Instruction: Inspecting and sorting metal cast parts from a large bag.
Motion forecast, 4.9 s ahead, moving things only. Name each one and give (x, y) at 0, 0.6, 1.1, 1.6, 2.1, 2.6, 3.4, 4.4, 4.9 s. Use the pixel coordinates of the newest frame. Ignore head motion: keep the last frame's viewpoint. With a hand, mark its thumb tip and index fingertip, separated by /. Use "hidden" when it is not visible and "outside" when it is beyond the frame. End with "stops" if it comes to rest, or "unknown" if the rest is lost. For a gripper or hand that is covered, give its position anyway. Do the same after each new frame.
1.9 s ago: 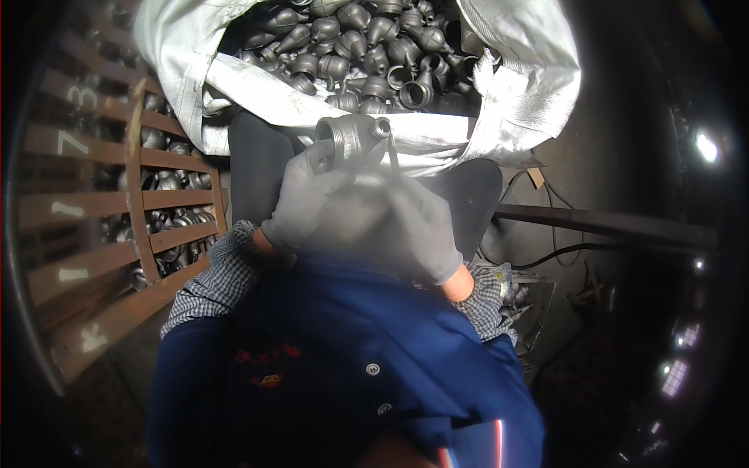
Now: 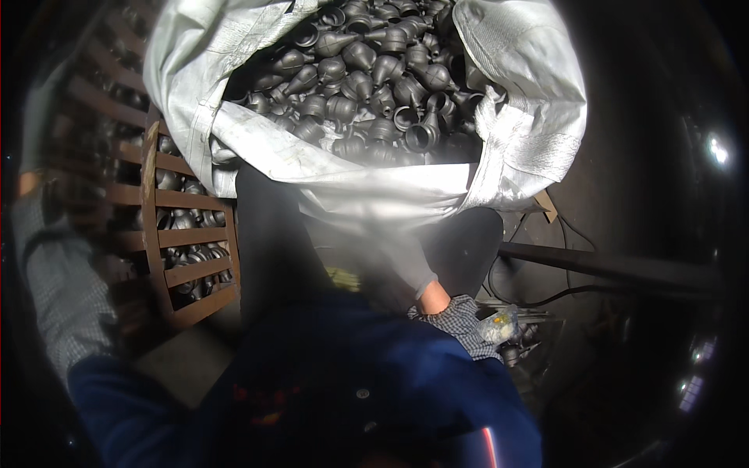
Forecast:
grey metal cast fitting: (421, 135) (421, 135) (424, 133) (393, 115) (354, 164) (364, 193) (347, 200) (351, 206) (351, 211)
thin metal scraper tool: hidden hidden hidden hidden (380, 196) (447, 210) (428, 218) (424, 221) (439, 219)
left hand: (62, 75)/(69, 62) (413, 135)/(415, 128) (420, 124)/(431, 127) (382, 90)/(388, 100) (371, 176)/(359, 165) (307, 163)/(323, 155) (302, 174)/(325, 155) (309, 173)/(326, 159) (312, 176)/(322, 168)
right hand: (377, 241)/(368, 225) (387, 237)/(375, 227) (383, 244)/(374, 235) (395, 229)/(385, 222) (373, 226)/(393, 188) (404, 219)/(402, 207) (390, 234)/(382, 227) (398, 233)/(383, 227) (403, 231)/(393, 221)

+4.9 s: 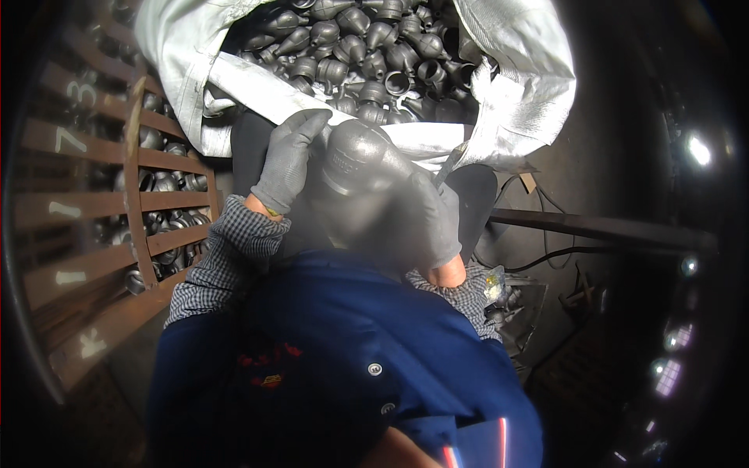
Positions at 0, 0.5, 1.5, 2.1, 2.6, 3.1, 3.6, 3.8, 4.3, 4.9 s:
grey metal cast fitting: (359, 158) (357, 158) (368, 139) (332, 142) (331, 145) (337, 151) (337, 145) (338, 149) (328, 153) (446, 223)
thin metal scraper tool: (448, 166) (447, 167) (458, 172) (382, 153) (361, 166) (367, 168) (377, 168) (373, 169) (379, 185) (482, 305)
left hand: (320, 121)/(329, 115) (320, 122)/(334, 125) (319, 117)/(350, 110) (296, 117)/(335, 115) (289, 114)/(333, 113) (301, 121)/(341, 121) (295, 114)/(333, 114) (302, 117)/(340, 119) (299, 118)/(344, 120) (444, 183)/(462, 202)
right hand: (414, 177)/(400, 169) (413, 175)/(405, 161) (419, 170)/(410, 152) (393, 194)/(390, 157) (390, 194)/(377, 158) (400, 197)/(381, 163) (406, 198)/(393, 168) (404, 200)/(389, 171) (409, 213)/(402, 183) (477, 307)/(482, 301)

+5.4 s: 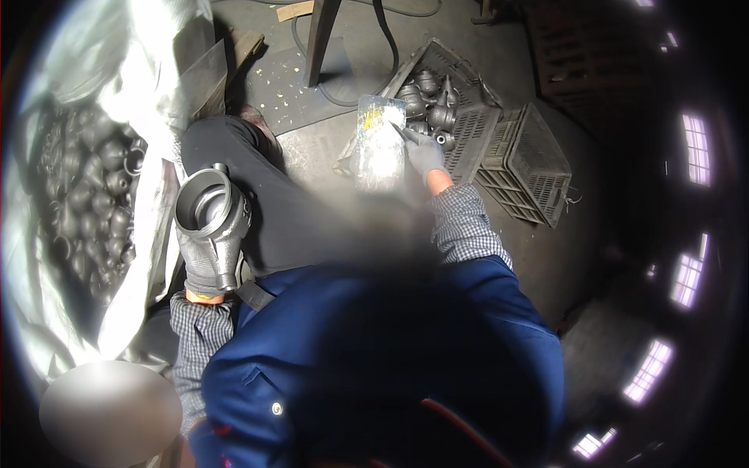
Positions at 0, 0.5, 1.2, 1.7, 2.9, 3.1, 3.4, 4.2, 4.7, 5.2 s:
grey metal cast fitting: (213, 214) (213, 213) (191, 231) (154, 286) (160, 303) (164, 299) (165, 295) (153, 303) stops
thin metal scraper tool: (404, 133) (406, 132) (345, 117) (171, 275) (167, 315) (159, 312) (160, 306) (130, 240) (126, 273) (129, 257)
left hand: (227, 209)/(212, 181) (189, 204)/(208, 179) (151, 229)/(179, 194) (127, 297)/(126, 270) (134, 320)/(136, 290) (138, 313)/(138, 284) (141, 308)/(139, 284) (129, 319)/(125, 290) (130, 321)/(126, 286) (131, 320)/(135, 286)
right hand: (408, 142)/(406, 132) (411, 139)/(407, 129) (363, 133)/(347, 121) (203, 258)/(166, 261) (192, 291)/(160, 304) (184, 287)/(147, 306) (188, 281)/(153, 293) (154, 272)/(149, 253) (167, 329)/(136, 276) (156, 298)/(146, 282)

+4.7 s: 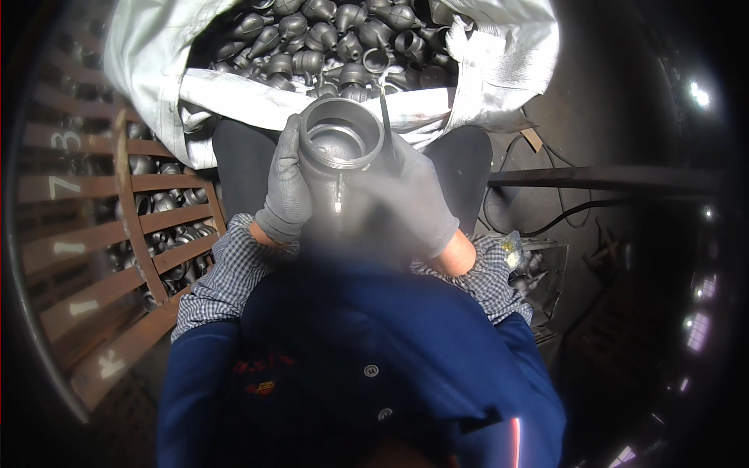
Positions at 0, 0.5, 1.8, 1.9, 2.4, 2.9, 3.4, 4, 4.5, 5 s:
grey metal cast fitting: (342, 152) (335, 150) (329, 155) (329, 155) (321, 144) (321, 141) (328, 123) (343, 122) (348, 141) (329, 142)
thin metal scraper tool: (385, 117) (398, 117) (384, 120) (385, 120) (370, 133) (324, 155) (387, 146) (424, 134) (428, 133) (407, 137)
left hand: (291, 120)/(330, 107) (286, 119)/(327, 116) (288, 126)/(324, 119) (288, 125)/(323, 119) (296, 125)/(324, 117) (285, 121)/(319, 112) (284, 109)/(301, 95) (298, 107)/(305, 104) (298, 111)/(312, 112) (291, 103)/(297, 97)
right hand: (348, 184)/(366, 124) (375, 161)/(360, 136) (362, 155)/(350, 140) (362, 155)/(351, 140) (370, 164)/(363, 121) (353, 184)/(332, 140) (351, 176)/(363, 133) (405, 141)/(383, 134) (417, 135)/(387, 157) (401, 138)/(376, 170)

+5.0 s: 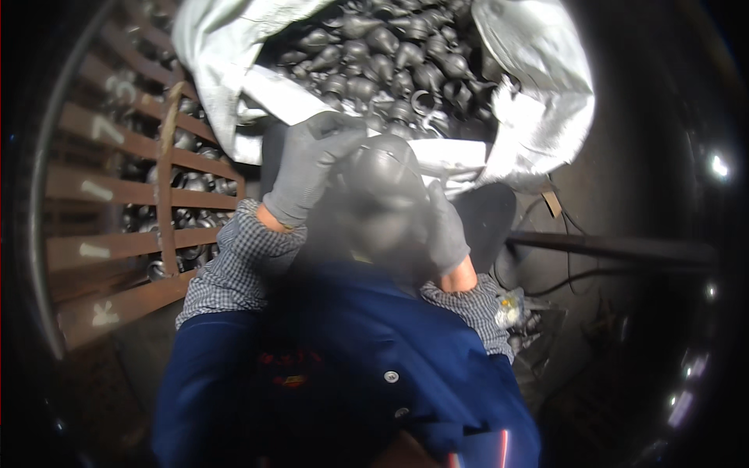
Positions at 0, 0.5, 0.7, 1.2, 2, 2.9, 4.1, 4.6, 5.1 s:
grey metal cast fitting: hidden hidden hidden hidden hidden hidden (392, 114) (381, 145) (378, 147)
thin metal scraper tool: (447, 185) (404, 179) (401, 184) (394, 187) (384, 193) (380, 193) (452, 146) (467, 169) (465, 173)
right hand: (442, 185)/(412, 209) (406, 209)/(395, 193) (402, 210)/(391, 197) (395, 207)/(382, 192) (386, 207)/(375, 195) (386, 209)/(374, 195) (430, 168)/(416, 162) (422, 193)/(424, 169) (421, 193)/(429, 162)

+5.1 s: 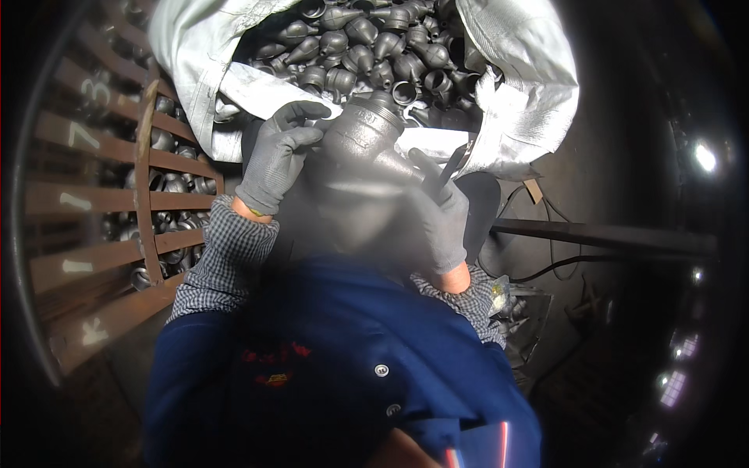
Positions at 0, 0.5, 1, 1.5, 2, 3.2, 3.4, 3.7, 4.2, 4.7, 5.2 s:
grey metal cast fitting: (363, 140) (364, 148) (370, 158) (362, 158) (366, 149) (396, 148) (393, 147) (383, 155) (366, 161) (344, 147) hidden
thin metal scraper tool: (452, 165) (458, 168) (460, 173) (455, 176) (453, 180) (449, 172) (448, 173) (448, 177) (446, 175) (430, 170) (398, 167)
left hand: (314, 133)/(323, 110) (316, 121)/(328, 105) (324, 121)/(338, 111) (325, 134)/(340, 125) (320, 120)/(336, 133) (357, 152)/(356, 125) (355, 152)/(356, 126) (347, 146)/(351, 121) (328, 129)/(341, 127) (318, 109)/(341, 106) unknown
right hand: (408, 186)/(414, 154) (420, 180)/(421, 154) (426, 178)/(422, 161) (415, 185)/(418, 167) (409, 189)/(414, 165) (433, 181)/(410, 177) (431, 181)/(410, 186) (426, 181)/(406, 181) (414, 186)/(408, 169) (412, 186)/(387, 175) (392, 190)/(376, 179)

